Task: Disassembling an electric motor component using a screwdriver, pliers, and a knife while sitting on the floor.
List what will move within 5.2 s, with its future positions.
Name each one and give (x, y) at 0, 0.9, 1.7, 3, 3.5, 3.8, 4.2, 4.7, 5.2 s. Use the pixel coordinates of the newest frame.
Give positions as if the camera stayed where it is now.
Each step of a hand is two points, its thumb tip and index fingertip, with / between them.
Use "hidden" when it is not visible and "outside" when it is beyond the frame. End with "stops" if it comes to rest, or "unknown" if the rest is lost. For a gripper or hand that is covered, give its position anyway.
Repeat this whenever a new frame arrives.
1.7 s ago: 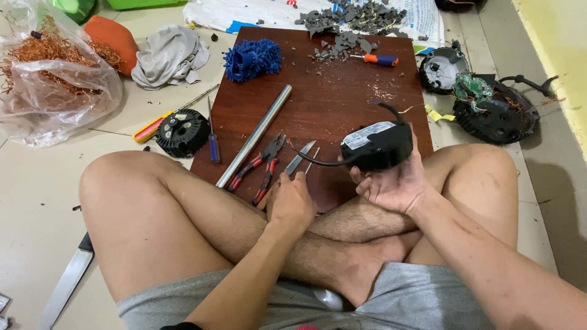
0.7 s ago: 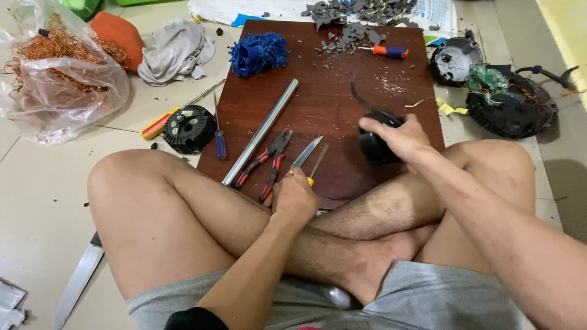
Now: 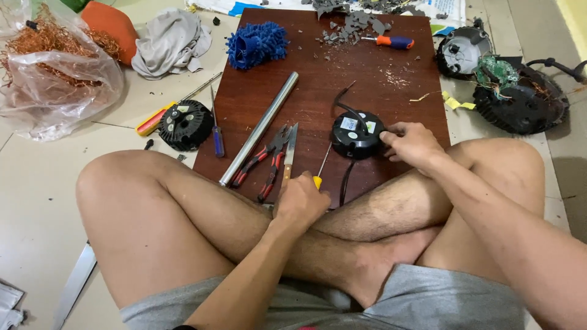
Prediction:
round black motor component with white label and cables: (358, 134) (353, 141) (388, 120) (369, 141) (374, 143) (373, 144) (368, 144) (404, 127) (402, 125)
short yellow and red screwdriver: (317, 179) (318, 180) (318, 169) (306, 175) (330, 188) (331, 188) (330, 183) (312, 164) (303, 170)
small wooden-handled knife: (288, 165) (288, 165) (288, 165) (288, 165) (288, 165) (288, 165) (288, 165) (288, 165) (295, 154)
left hand: (323, 194)/(311, 189) (319, 197)/(311, 190) (323, 173)/(323, 157) (313, 178)/(321, 166) (335, 189)/(345, 176) (336, 191)/(344, 180) (337, 183)/(345, 171) (298, 181)/(305, 166) (286, 165)/(278, 163)
right hand: (382, 136)/(389, 131) (366, 127)/(372, 95) (425, 90)/(375, 111) (390, 102)/(359, 131) (401, 103)/(367, 138) (401, 107)/(370, 139) (387, 104)/(361, 134) (448, 103)/(396, 119) (446, 98)/(395, 115)

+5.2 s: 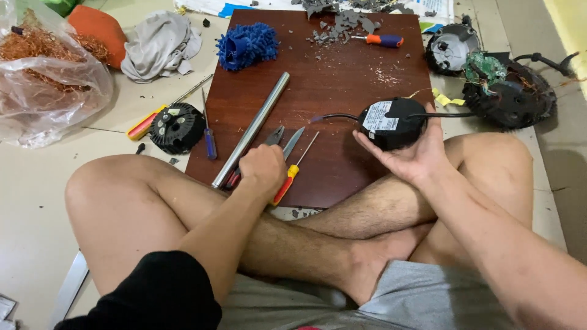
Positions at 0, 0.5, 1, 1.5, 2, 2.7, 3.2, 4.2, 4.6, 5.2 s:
round black motor component with white label and cables: (393, 124) (392, 125) (390, 130) (388, 131) (387, 131) (386, 133) (391, 132) (380, 137) (385, 142) (372, 145)
small wooden-handled knife: (283, 156) (350, 186) (373, 204) (367, 198) (361, 200) (353, 200) (357, 156) (309, 183) (319, 181) (292, 168)
left hand: (278, 166)/(270, 163) (353, 181)/(355, 171) (387, 157)/(393, 170) (382, 152)/(387, 162) (380, 154)/(384, 162) (375, 164)/(372, 171) (360, 161)/(355, 154) (343, 164)/(348, 161) (350, 163)/(352, 167) (337, 159)/(335, 163)
right hand: (435, 95)/(385, 114) (429, 101)/(389, 108) (431, 107)/(394, 124) (424, 105)/(393, 125) (423, 106)/(391, 124) (420, 106)/(394, 126) (421, 101)/(389, 115) (401, 99)/(374, 125) (403, 104)/(381, 131) (379, 99)/(364, 132)

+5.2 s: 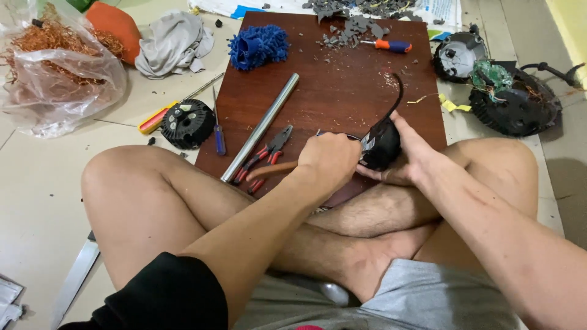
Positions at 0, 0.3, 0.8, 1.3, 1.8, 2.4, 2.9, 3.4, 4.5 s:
round black motor component with white label and cables: (380, 145) (382, 145) (389, 138) (385, 136) (393, 134) (400, 137) (391, 141) (388, 142) (385, 144)
small wooden-handled knife: (301, 164) (319, 187) (302, 174) (287, 164) stops
blue-handled screwdriver: (217, 126) (217, 126) (217, 126) (218, 116) (268, 142) (396, 208) (382, 209) (367, 200) (366, 196)
left hand: (344, 158)/(342, 162) (354, 169)/(355, 175) (323, 160)/(321, 162) (254, 126)/(247, 124) (250, 121)/(236, 125) (362, 229)/(361, 198) (353, 229)/(356, 201) (343, 224)/(354, 200) (361, 204)/(369, 203)
right hand: (388, 99)/(372, 132) (393, 107)/(379, 132) (422, 102)/(387, 128) (416, 106)/(381, 127) (433, 107)/(390, 122) (444, 111)/(399, 116) (428, 115)/(391, 122) (414, 115)/(383, 126) (400, 106)/(380, 131)

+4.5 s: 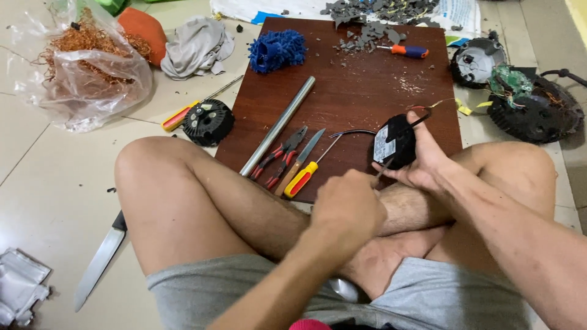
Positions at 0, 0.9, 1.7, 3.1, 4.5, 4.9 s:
blue-handled screwdriver: (375, 180) (358, 171) (368, 183) (370, 183) (370, 169) (372, 170)
left hand: (370, 195)/(378, 195) (353, 180)/(364, 176) (364, 201)/(373, 190) (361, 199)/(370, 187) (362, 182)/(372, 171) (360, 181)/(372, 172)
right hand: (410, 104)/(390, 130) (414, 101)/(393, 131) (426, 103)/(398, 126) (420, 106)/(393, 127) (422, 106)/(392, 130) (418, 107)/(393, 131)

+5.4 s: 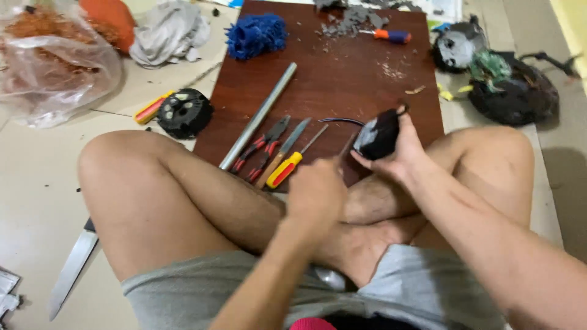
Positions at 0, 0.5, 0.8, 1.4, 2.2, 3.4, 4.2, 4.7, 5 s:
round black motor component with white label and cables: (377, 136) (372, 127) (363, 125) (366, 142) (363, 143) (360, 143) (363, 140) (365, 138) (367, 136)
blue-handled screwdriver: (339, 162) (331, 174) (324, 170) (319, 183) (319, 180) (314, 170) (317, 173) (337, 172) (336, 180)
left hand: (336, 179)/(339, 173) (334, 186)/(331, 174) (324, 182)/(323, 171) (316, 190)/(316, 184) (309, 193)/(321, 183) (305, 176)/(315, 171) (310, 180)/(322, 171) (333, 193)/(334, 189) (330, 198)/(339, 186)
right hand: (401, 96)/(383, 118) (399, 106)/(377, 123) (435, 99)/(440, 96) (355, 155)/(371, 123) (357, 162)/(370, 122) (361, 173)/(365, 116) (361, 165)/(371, 119) (366, 165)/(372, 113) (366, 159)/(376, 115)

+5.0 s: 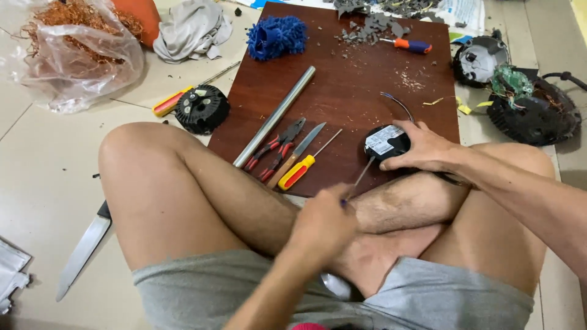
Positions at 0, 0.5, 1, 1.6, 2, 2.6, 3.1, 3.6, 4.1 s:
round black motor component with white label and cables: (388, 146) (386, 141) (384, 136) (384, 140) (383, 143) (379, 146) (379, 143) (386, 139) (385, 131)
small wooden-handled knife: (295, 156) (295, 156) (295, 156) (316, 158) (342, 170) hidden hidden hidden (353, 158)
blue-handled screwdriver: (352, 189) (311, 159) (282, 126) (274, 132) stops
left hand: (347, 207)/(355, 195) (317, 168)/(322, 158) (290, 136)/(292, 127) (338, 144)/(340, 151) (351, 165)/(346, 179) (356, 168)/(352, 183) (360, 164)/(350, 167) (366, 164)/(361, 175) (364, 153)/(363, 165)
right hand: (382, 168)/(394, 124) (374, 160)/(396, 121) (372, 153)/(395, 116) (373, 161)/(393, 119) (374, 165)/(392, 121) (377, 177)/(388, 118) (383, 171)/(386, 113) (390, 168)/(400, 112) (382, 159)/(396, 109)

